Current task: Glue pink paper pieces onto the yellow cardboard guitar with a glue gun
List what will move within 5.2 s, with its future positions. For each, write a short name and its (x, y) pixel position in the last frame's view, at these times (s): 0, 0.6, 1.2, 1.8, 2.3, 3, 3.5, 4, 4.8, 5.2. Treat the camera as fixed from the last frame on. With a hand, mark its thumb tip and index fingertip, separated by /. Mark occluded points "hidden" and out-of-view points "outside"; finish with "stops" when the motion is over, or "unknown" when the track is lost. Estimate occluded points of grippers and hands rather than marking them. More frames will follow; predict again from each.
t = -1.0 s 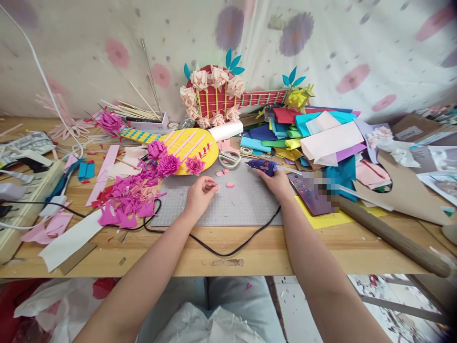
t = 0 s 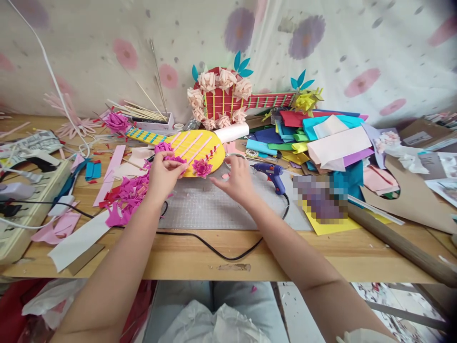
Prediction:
left hand: (188, 166)/(175, 155) (189, 170)/(180, 158) (198, 174)/(182, 164) (198, 171)/(180, 165) (196, 169)/(181, 164) (193, 166)/(180, 164) (192, 162)/(182, 153) (230, 190)/(233, 182) (230, 193)/(234, 191) (228, 189)/(227, 175)
right hand: (211, 177)/(221, 164) (199, 170)/(202, 152) (203, 168)/(208, 154) (203, 168)/(207, 154) (203, 169)/(207, 155) (209, 165)/(214, 152) (242, 176)/(241, 172) (238, 183)/(237, 183) (239, 184)/(240, 185) (235, 184)/(238, 178)

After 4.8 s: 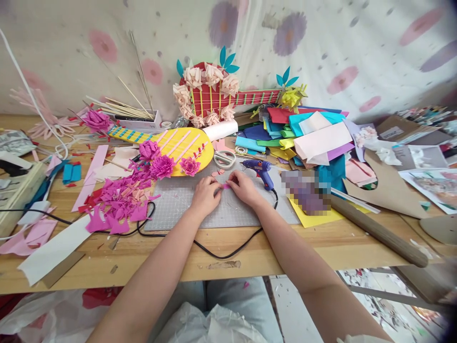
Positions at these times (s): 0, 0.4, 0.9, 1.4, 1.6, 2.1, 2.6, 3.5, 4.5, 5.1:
blue hot glue gun: (258, 167) (258, 167) (258, 167) (257, 167) (258, 166) (243, 179) (243, 179) (258, 168) stops
left hand: (219, 191)/(223, 188) (217, 187)/(216, 173) (218, 184)/(217, 176) (217, 182)/(208, 175) (217, 183)/(208, 175) (216, 183)/(207, 176) (217, 182)/(207, 176) (223, 185)/(214, 176) (164, 158)/(153, 149) (171, 160)/(162, 149)
right hand: (229, 181)/(229, 182) (224, 181)/(227, 176) (226, 184)/(225, 179) (253, 177)/(260, 176) (250, 173)/(254, 176) (239, 188)/(239, 185) (240, 188)/(240, 187) (249, 173)/(252, 176) (192, 174)/(191, 156) (188, 167)/(182, 151)

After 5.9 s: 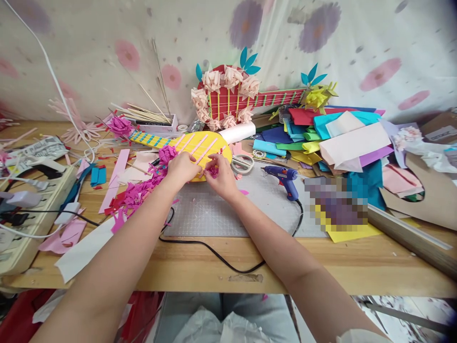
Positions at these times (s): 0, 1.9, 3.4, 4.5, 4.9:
right hand: (209, 173)/(206, 159) (208, 172)/(205, 159) (255, 182)/(249, 180) (234, 179)/(231, 179) (233, 183)/(237, 179)

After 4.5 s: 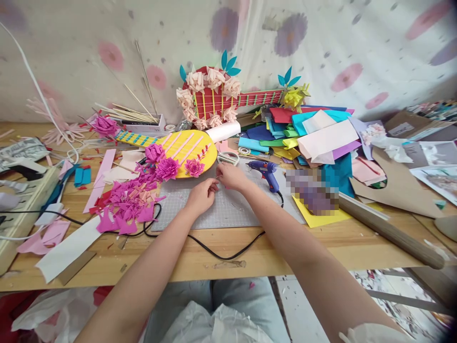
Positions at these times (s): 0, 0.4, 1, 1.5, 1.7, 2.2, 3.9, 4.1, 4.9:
blue hot glue gun: (264, 168) (264, 168) (264, 168) (264, 168) (264, 168) (264, 168) (264, 168) (263, 168) (244, 179)
left hand: (210, 192)/(218, 184) (207, 188)/(212, 179) (185, 175)/(184, 167) (223, 183)/(214, 175) (218, 180)/(208, 176) (217, 185)/(213, 180) (222, 180)/(215, 180) (222, 180)/(211, 182) (218, 183)/(208, 183)
right hand: (220, 175)/(218, 175) (218, 178)/(222, 175) (224, 178)/(226, 174) (219, 177)/(224, 175) (217, 179)/(221, 177) (221, 179)/(223, 177) (257, 187)/(266, 190) (259, 175)/(266, 176) (239, 186)/(244, 190)

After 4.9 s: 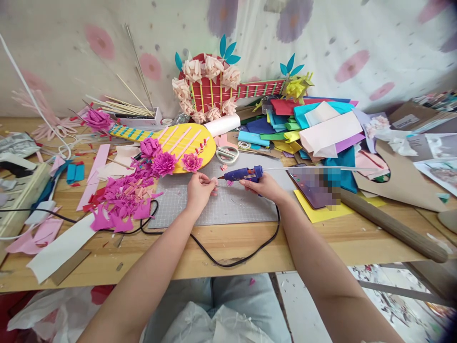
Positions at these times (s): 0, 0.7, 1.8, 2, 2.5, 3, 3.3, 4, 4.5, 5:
blue hot glue gun: (243, 174) (243, 174) (262, 158) stops
left hand: (217, 179)/(207, 179) (219, 178)/(208, 179) (221, 180)/(218, 181) (219, 176)/(216, 176) (218, 164)/(215, 165) (213, 165)/(212, 165) (214, 165)/(213, 165) (212, 164)/(212, 165) (194, 153)/(194, 156) (204, 173)/(205, 164)
right hand: (239, 181)/(244, 186) (238, 181)/(243, 186) (255, 161)/(260, 167) (258, 166)/(269, 163) (225, 170)/(224, 169) (218, 165)/(221, 165) (214, 165)/(217, 171) (212, 167)/(214, 169) (220, 158)/(224, 159) (214, 155)/(209, 147)

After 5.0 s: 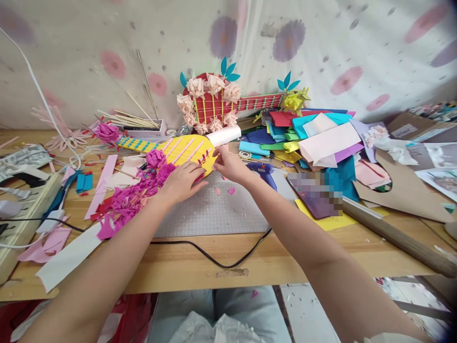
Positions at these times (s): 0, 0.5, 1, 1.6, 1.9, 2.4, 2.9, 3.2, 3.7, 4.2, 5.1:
left hand: (207, 183)/(208, 174) (196, 187)/(202, 181) (193, 186)/(201, 181) (193, 186)/(200, 181) (193, 185)/(201, 181) (193, 186)/(201, 181) (194, 184)/(200, 179) (213, 184)/(210, 182) (210, 189)/(209, 195) (199, 194)/(204, 192) (217, 194)/(213, 186)
right hand: (217, 166)/(212, 158) (205, 165)/(199, 160) (204, 164)/(197, 161) (200, 167)/(196, 163) (192, 157)/(197, 164) (191, 158)/(198, 165) (207, 157)/(209, 161) (218, 173)/(221, 175) (224, 180)/(226, 185) (220, 193)/(217, 188) (223, 188)/(228, 184)

